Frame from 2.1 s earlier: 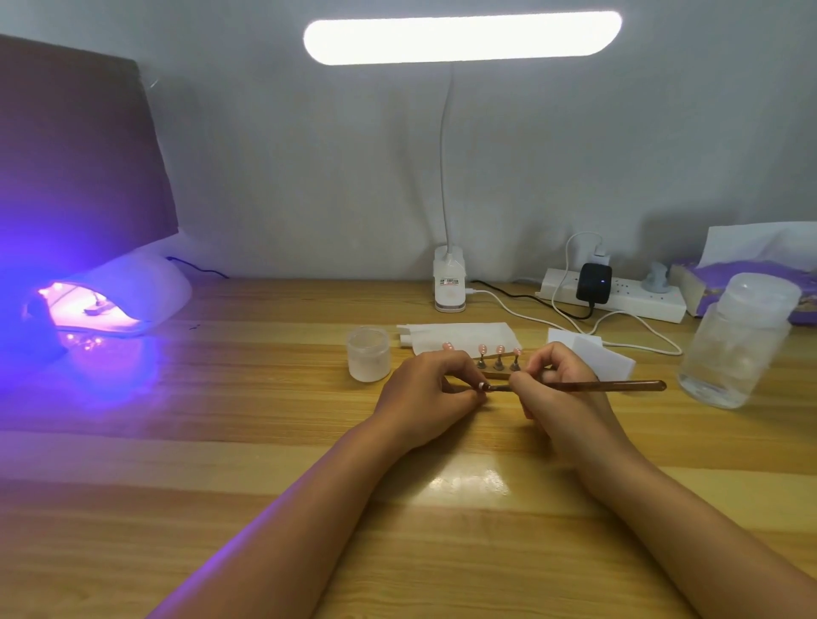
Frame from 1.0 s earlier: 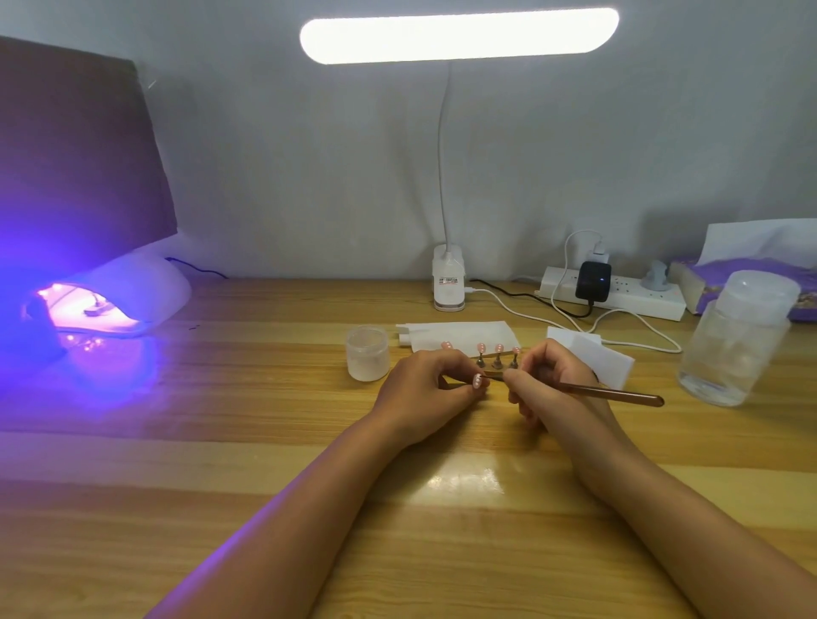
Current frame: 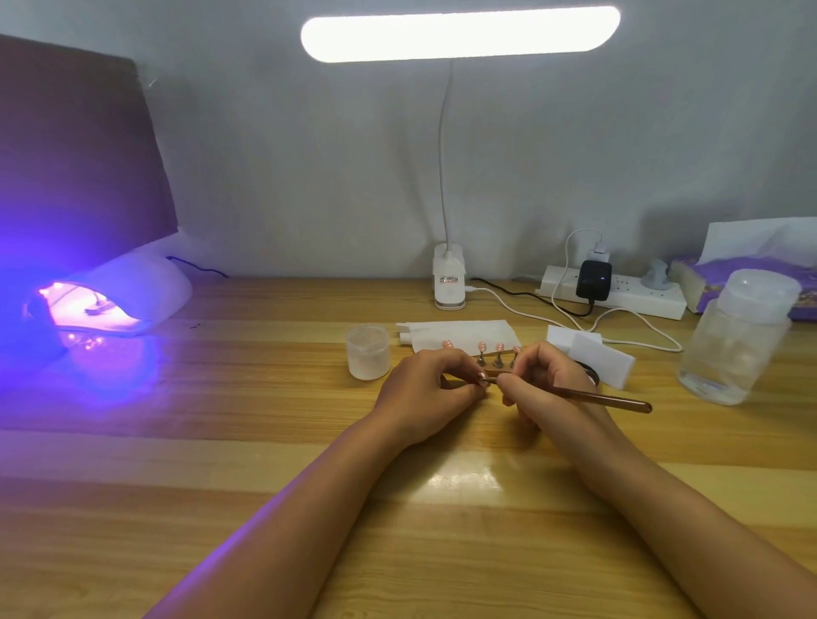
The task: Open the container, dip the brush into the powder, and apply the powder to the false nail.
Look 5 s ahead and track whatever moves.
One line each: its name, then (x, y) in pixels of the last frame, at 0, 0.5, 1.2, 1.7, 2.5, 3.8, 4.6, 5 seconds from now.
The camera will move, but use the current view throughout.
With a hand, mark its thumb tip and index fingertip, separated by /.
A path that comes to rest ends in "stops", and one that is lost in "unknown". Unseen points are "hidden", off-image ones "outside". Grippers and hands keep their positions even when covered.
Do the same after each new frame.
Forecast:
copper-handled nail brush: (568, 393) (575, 387) (591, 379) (593, 377) (514, 411) (489, 430) (533, 402) (582, 384)
small translucent powder jar: (369, 352) (369, 352) (369, 352) (369, 352) (378, 357) (424, 407) (400, 374) (370, 345)
left hand: (484, 385)/(490, 378) (485, 385)/(492, 381) (483, 384)/(485, 375) (476, 391)/(476, 363) (391, 389)/(380, 341) (406, 442)/(439, 384) (403, 403)/(405, 359) (400, 372)/(360, 298)
right hand: (494, 375)/(502, 375) (502, 367)/(509, 370) (521, 348)/(522, 360) (523, 347)/(523, 359) (477, 385)/(490, 384) (449, 409)/(474, 413) (497, 365)/(501, 364) (519, 351)/(524, 366)

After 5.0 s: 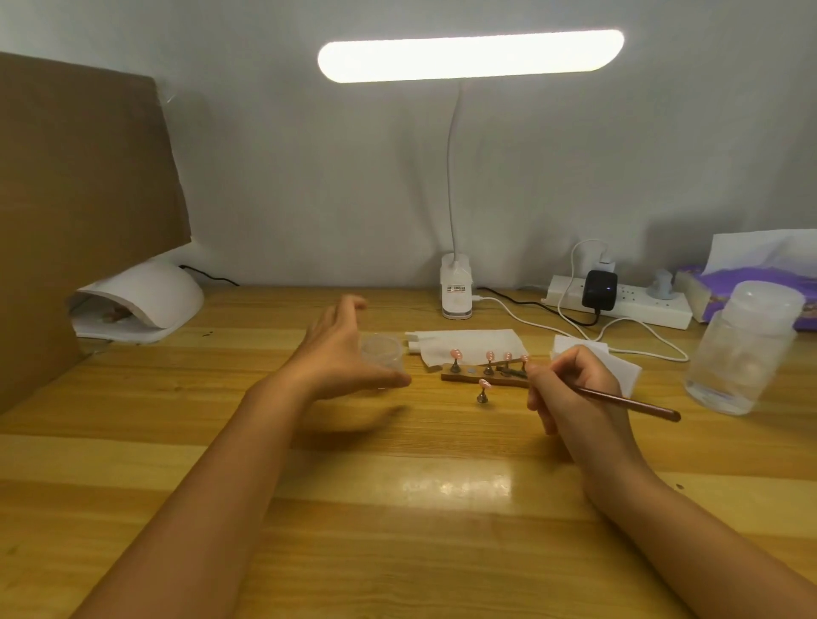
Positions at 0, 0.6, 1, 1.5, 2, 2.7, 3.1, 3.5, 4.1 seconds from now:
copper-handled nail brush: (590, 393) (595, 390) (581, 394) (576, 399) (572, 398) (572, 399) (576, 398) (595, 394) (537, 401)
pink false nail on small metal stand: (483, 392) (485, 389) (487, 392) (486, 390) (488, 390) (489, 389) (488, 390) (489, 379) (500, 383)
left hand: (410, 380)/(370, 308) (492, 393)/(482, 387) (491, 392)/(489, 386) (489, 392)/(489, 385) (487, 393)/(490, 386) (488, 392)/(488, 385) (489, 392)/(489, 385) (494, 378)/(488, 376) (493, 390)/(498, 381)
right hand: (527, 361)/(532, 375) (531, 356)/(532, 370) (519, 367)/(524, 381) (509, 382)/(519, 387) (506, 374)/(516, 382) (507, 372)/(517, 381) (511, 387)/(522, 389) (549, 337)/(542, 344) (491, 389)/(506, 355)

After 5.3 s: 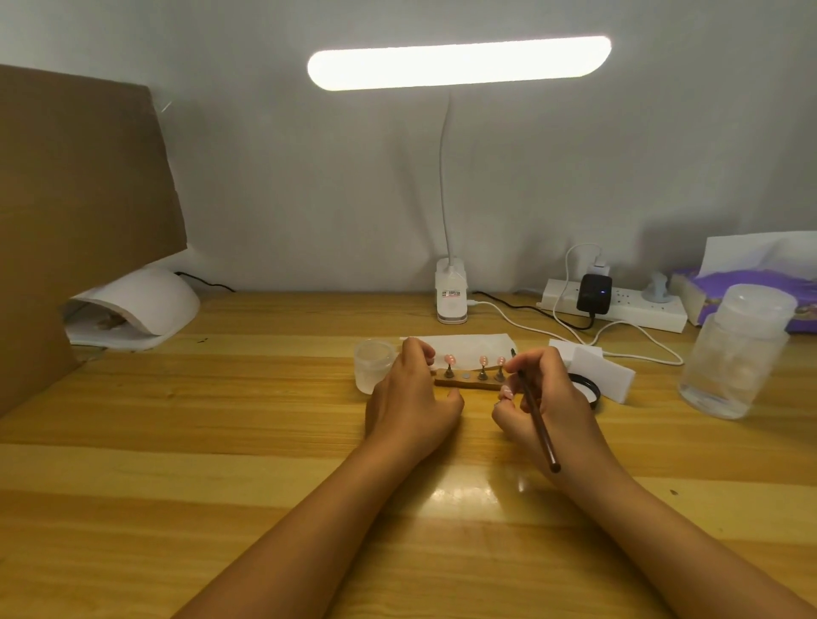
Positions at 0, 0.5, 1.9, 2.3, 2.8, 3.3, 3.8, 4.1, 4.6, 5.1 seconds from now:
copper-handled nail brush: (535, 411) (533, 413) (517, 421) (518, 412) (520, 412) (517, 414) (512, 417) (516, 413) (575, 393) (587, 392)
pink false nail on small metal stand: (507, 394) (496, 395) (489, 406) (487, 400) (481, 396) (467, 383) (460, 369) stops
pink false nail on small metal stand: (483, 369) (487, 381) hidden hidden (504, 391) (497, 391) (492, 398) stops
wooden holder bar with false nails: (481, 384) (481, 399) (480, 418) (488, 414) (490, 410) (482, 396) (488, 392) stops
left hand: (458, 384)/(436, 349) (471, 394)/(462, 375) (494, 418)/(489, 395) (488, 409)/(486, 389) (482, 406)/(482, 386) (466, 389)/(463, 370) (472, 387)/(467, 366) (497, 409)/(493, 397) (489, 410)/(490, 401) (495, 410)/(489, 406)
right hand: (495, 401)/(506, 366) (493, 401)/(506, 364) (488, 410)/(489, 373) (491, 405)/(499, 364) (505, 394)/(503, 362) (496, 399)/(496, 365) (488, 403)/(493, 371) (490, 400)/(496, 366) (535, 346)/(514, 370) (538, 345)/(520, 365)

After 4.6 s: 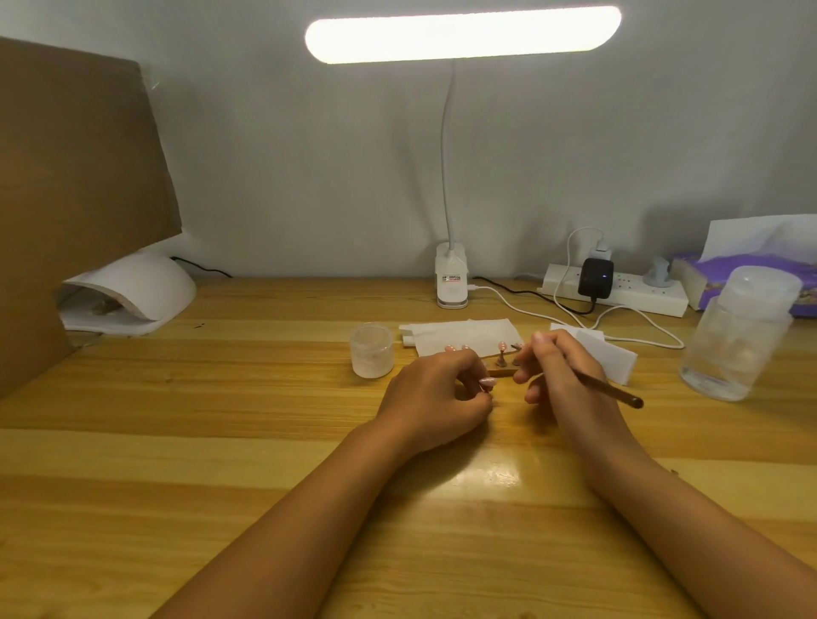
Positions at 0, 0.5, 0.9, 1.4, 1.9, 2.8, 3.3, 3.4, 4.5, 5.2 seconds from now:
copper-handled nail brush: (578, 375) (590, 374) (592, 381) (589, 382) (590, 381) (598, 370) (581, 377) (584, 377) (604, 376) (588, 382)
right hand: (538, 329)/(517, 352) (542, 328)/(523, 348) (517, 350)/(525, 359) (511, 356)/(515, 373) (510, 372)/(516, 381) (521, 346)/(526, 363) (506, 358)/(513, 373) (506, 362)/(514, 375) (527, 337)/(530, 350) (506, 357)/(513, 370)

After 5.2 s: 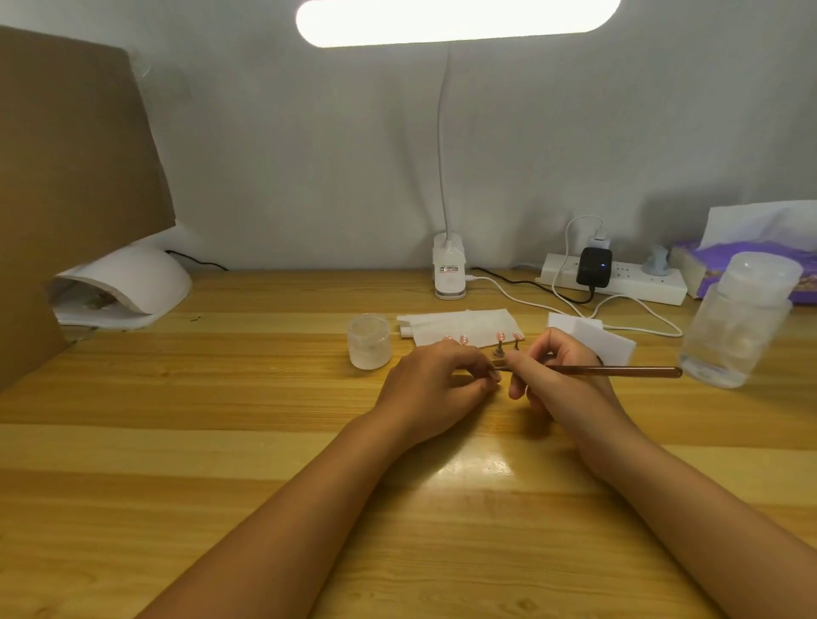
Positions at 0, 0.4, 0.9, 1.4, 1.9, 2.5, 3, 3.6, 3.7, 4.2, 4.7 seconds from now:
right hand: (505, 346)/(512, 360) (505, 359)/(515, 368) (515, 329)/(524, 340) (506, 340)/(514, 357) (503, 361)/(518, 364) (508, 335)/(512, 338) (510, 344)/(518, 356) (516, 347)/(520, 360) (526, 333)/(527, 347) (514, 344)/(519, 355) (505, 351)/(513, 364)

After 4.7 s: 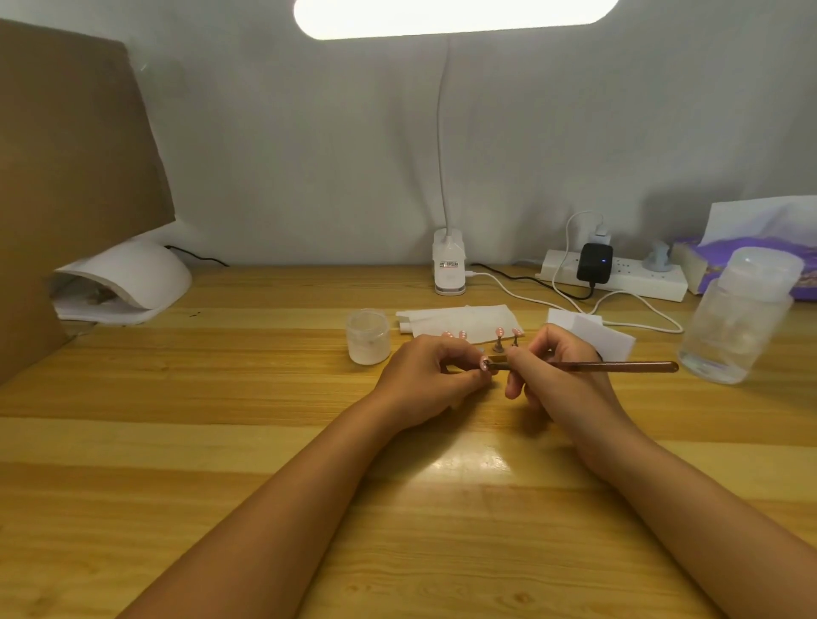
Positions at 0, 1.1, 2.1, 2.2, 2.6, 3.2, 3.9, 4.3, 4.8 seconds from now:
copper-handled nail brush: (583, 366) (589, 360) (592, 359) (595, 357) (591, 359) (610, 356) (606, 356) (606, 357) (556, 349)
left hand: (488, 371)/(495, 365) (493, 377)/(495, 374) (496, 377)/(494, 374) (495, 377)/(497, 374) (494, 376)/(497, 370) (494, 378)/(495, 372) (493, 371)/(484, 370) (471, 355)/(456, 358) (395, 344)/(344, 302)
right hand: (504, 346)/(512, 360) (512, 341)/(521, 356) (515, 340)/(525, 358) (516, 338)/(526, 356) (513, 346)/(525, 362) (530, 318)/(532, 347) (531, 315)/(526, 341) (528, 314)/(521, 337) (524, 326)/(514, 308)

